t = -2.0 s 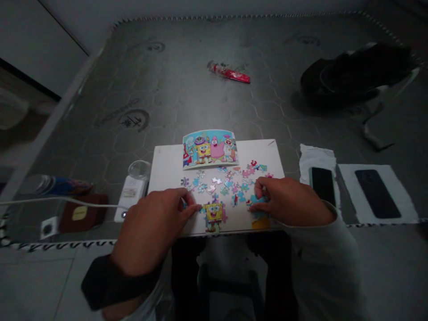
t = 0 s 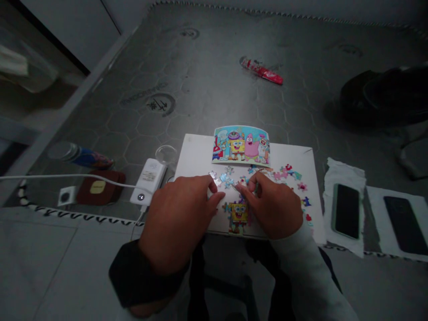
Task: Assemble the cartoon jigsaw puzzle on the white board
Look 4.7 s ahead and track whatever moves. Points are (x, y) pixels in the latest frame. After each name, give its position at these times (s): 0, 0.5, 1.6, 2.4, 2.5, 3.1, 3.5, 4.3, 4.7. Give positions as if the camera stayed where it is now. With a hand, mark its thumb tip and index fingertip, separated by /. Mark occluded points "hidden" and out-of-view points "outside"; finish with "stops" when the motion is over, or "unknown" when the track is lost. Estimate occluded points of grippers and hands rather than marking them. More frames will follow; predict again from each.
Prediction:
right hand: (239, 185)/(251, 192) (259, 183)/(256, 170) (281, 184)/(279, 174) (285, 176)/(284, 171) (282, 179)/(284, 174) (265, 181)/(268, 182) (265, 185)/(266, 182) (264, 182)/(266, 177) (249, 189)/(243, 173)

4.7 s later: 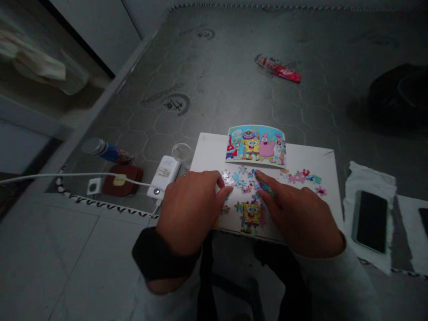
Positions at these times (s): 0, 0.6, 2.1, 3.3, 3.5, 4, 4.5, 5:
left hand: (225, 187)/(221, 190) (226, 186)/(221, 188) (248, 189)/(246, 189) (236, 180)/(237, 182) (235, 182)/(236, 182) (236, 183)/(237, 183) stops
right hand: (262, 190)/(256, 174) (261, 192)/(256, 174) (274, 192)/(271, 187) (300, 200)/(299, 199) (311, 199)/(309, 199) (316, 198)/(316, 199) (325, 188)/(330, 188) (323, 189)/(325, 188)

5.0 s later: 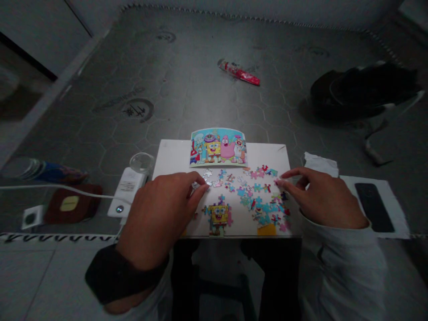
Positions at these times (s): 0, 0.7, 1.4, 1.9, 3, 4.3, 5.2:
left hand: (202, 185)/(202, 186) (202, 186)/(202, 187) (200, 186)/(199, 186) (181, 197)/(182, 195) (181, 203)/(185, 204) (185, 204)/(190, 201) (187, 206)/(191, 197)
right hand: (279, 181)/(283, 180) (279, 185)/(285, 187) (278, 182)/(287, 190) (266, 183)/(275, 190) (264, 185)/(271, 188) stops

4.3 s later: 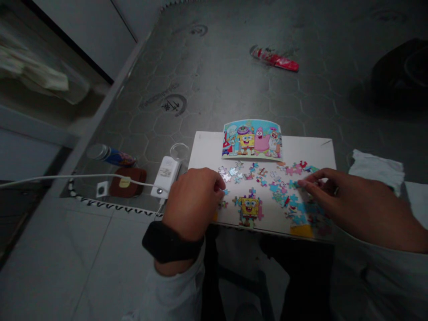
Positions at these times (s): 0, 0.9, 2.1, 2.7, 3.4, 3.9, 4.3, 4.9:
light blue jigsaw piece: (226, 193) (226, 193) (227, 192) (236, 200) stops
left hand: (217, 192)/(221, 190) (218, 194)/(222, 187) (221, 193)/(225, 191) (232, 197)/(235, 200) (233, 203)/(237, 201) (229, 204)/(233, 201) (228, 203)/(230, 202) (220, 196)/(218, 192)
right hand: (302, 184)/(307, 187) (303, 183)/(309, 187) (303, 184)/(308, 188) (300, 184)/(308, 189) (248, 209)/(255, 209) (251, 210)/(257, 208) (250, 211)/(256, 209) (255, 206)/(262, 206)

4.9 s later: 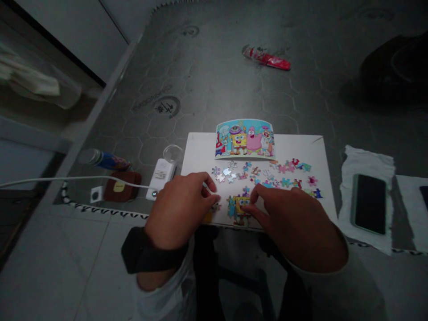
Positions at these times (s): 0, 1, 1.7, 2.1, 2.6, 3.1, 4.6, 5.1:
left hand: (214, 196)/(211, 193) (209, 177)/(209, 180) (194, 173)/(213, 165) (195, 165)/(209, 169) (209, 174)/(215, 174) (230, 216)/(229, 205) (229, 184)/(227, 187) (229, 183)/(226, 184)
right hand: (250, 205)/(256, 205) (271, 193)/(277, 193) (278, 187)/(281, 191) (285, 183)/(290, 190) (280, 181)/(284, 188) (275, 186)/(279, 189) (302, 178)/(307, 182) (312, 177)/(316, 178)

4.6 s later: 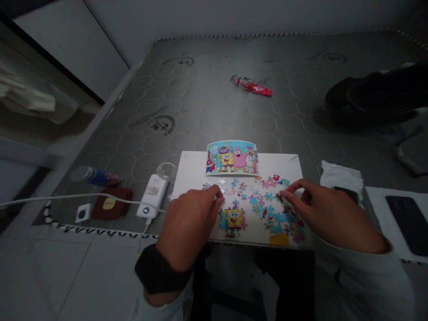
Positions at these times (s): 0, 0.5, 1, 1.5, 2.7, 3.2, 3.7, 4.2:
right hand: (282, 193)/(288, 195) (291, 191)/(295, 191) (285, 185)/(288, 181) (286, 187)/(289, 184) (285, 189)/(291, 188) (285, 189)/(288, 187) (284, 189)/(290, 189) (286, 188)/(287, 185)

